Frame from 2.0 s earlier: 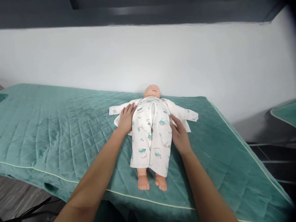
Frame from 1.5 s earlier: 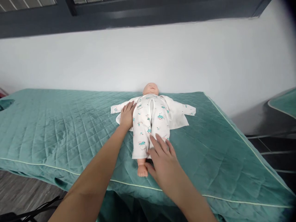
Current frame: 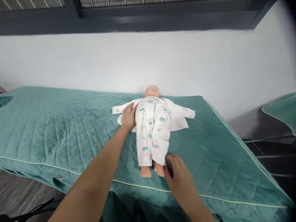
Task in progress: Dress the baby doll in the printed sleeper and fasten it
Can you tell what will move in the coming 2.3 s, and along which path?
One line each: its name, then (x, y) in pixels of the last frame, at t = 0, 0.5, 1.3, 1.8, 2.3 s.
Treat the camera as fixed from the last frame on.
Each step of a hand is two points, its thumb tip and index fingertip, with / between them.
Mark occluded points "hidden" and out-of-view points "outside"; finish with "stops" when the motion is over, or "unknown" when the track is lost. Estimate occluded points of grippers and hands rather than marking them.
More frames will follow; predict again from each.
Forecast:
left hand: (135, 114)/(138, 105) (135, 112)/(137, 106) (133, 99)/(134, 99) (146, 100)/(143, 101) (143, 98)/(142, 101)
right hand: (167, 164)/(163, 161) (172, 176)/(167, 174) (165, 97)/(164, 97) (158, 99)/(162, 104) (159, 98)/(161, 101)

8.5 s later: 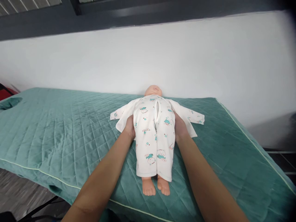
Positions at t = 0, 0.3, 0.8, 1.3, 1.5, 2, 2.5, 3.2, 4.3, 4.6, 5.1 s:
white printed sleeper pants: (155, 136) (155, 136) (155, 135) (154, 137) (153, 138) (153, 139) (154, 141) (151, 141) (154, 143) (155, 141) (155, 144)
left hand: (141, 113)/(146, 112) (139, 113)/(144, 110) (137, 108)/(146, 108) (139, 120)/(141, 115) (142, 142)/(139, 129) (138, 177)/(140, 168) (138, 177)/(140, 176) (140, 184)/(141, 186) (147, 196)/(155, 187) (154, 180)/(158, 175) (160, 199)/(167, 193)

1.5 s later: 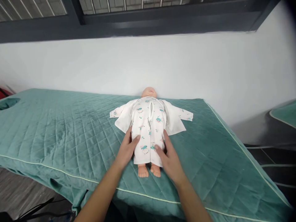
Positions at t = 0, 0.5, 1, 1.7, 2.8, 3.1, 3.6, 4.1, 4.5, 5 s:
left hand: (139, 134)/(136, 124) (136, 164)/(138, 157) (136, 163)/(138, 163) (138, 166)/(139, 167) (144, 176)/(150, 168) (149, 165)/(153, 161) (154, 176)/(160, 171) (135, 175)/(142, 166) (133, 175)/(140, 173) (128, 142)/(130, 136)
right hand: (157, 144)/(164, 129) (163, 170)/(163, 157) (166, 173)/(162, 175) (143, 166)/(141, 163) (168, 175)/(163, 163) (164, 170)/(162, 166) (167, 176)/(166, 176) (166, 178)/(164, 172) (169, 179)/(166, 172) (172, 152)/(165, 144)

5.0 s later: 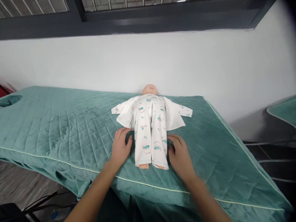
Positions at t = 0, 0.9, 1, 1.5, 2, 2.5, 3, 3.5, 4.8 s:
left hand: (131, 137)/(132, 131) (144, 128)/(146, 118) stops
right hand: (173, 146)/(166, 138) (165, 129)/(165, 133) (164, 130)/(164, 132) (163, 133)/(159, 133) (164, 135)/(159, 135) (162, 133)/(159, 131) (162, 134)/(158, 132) unknown

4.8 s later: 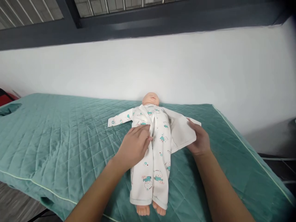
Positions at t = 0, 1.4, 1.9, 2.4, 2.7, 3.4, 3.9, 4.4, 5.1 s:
white printed sleeper top: (154, 123) (152, 128) stops
left hand: (149, 136)/(148, 137) (148, 105)/(149, 106) (148, 105)/(151, 105) (149, 104)/(150, 104) (149, 104)/(150, 105) (149, 106)/(149, 105) (152, 105)/(151, 104) (148, 107)/(151, 104) (149, 106)/(152, 106)
right hand: (188, 121)/(181, 119) (155, 107)/(154, 108) (153, 105)/(154, 108) (154, 105)/(151, 105) (153, 106)/(150, 105) (151, 108)/(151, 106) (149, 109)/(151, 108) (154, 108)/(153, 108) (156, 107)/(152, 108)

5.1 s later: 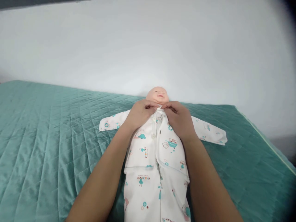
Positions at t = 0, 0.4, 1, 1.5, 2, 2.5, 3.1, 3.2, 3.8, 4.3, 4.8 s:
left hand: (158, 108)/(162, 107) (155, 110)/(161, 107) (155, 108)/(158, 108) (154, 108)/(158, 109) (150, 107)/(157, 111) (150, 107)/(158, 111) (150, 106)/(158, 108) (149, 106)/(160, 107) (149, 106)/(160, 107) (147, 108)/(157, 106) (147, 118)/(155, 115)
right hand: (167, 110)/(162, 110) (168, 110)/(160, 111) (167, 109)/(161, 110) (167, 111)/(160, 110) (169, 110)/(160, 110) (166, 111)/(157, 108) (165, 109)/(157, 106) (165, 108)/(160, 106) (163, 112)/(155, 113) (156, 114)/(155, 107) (163, 118)/(161, 110)

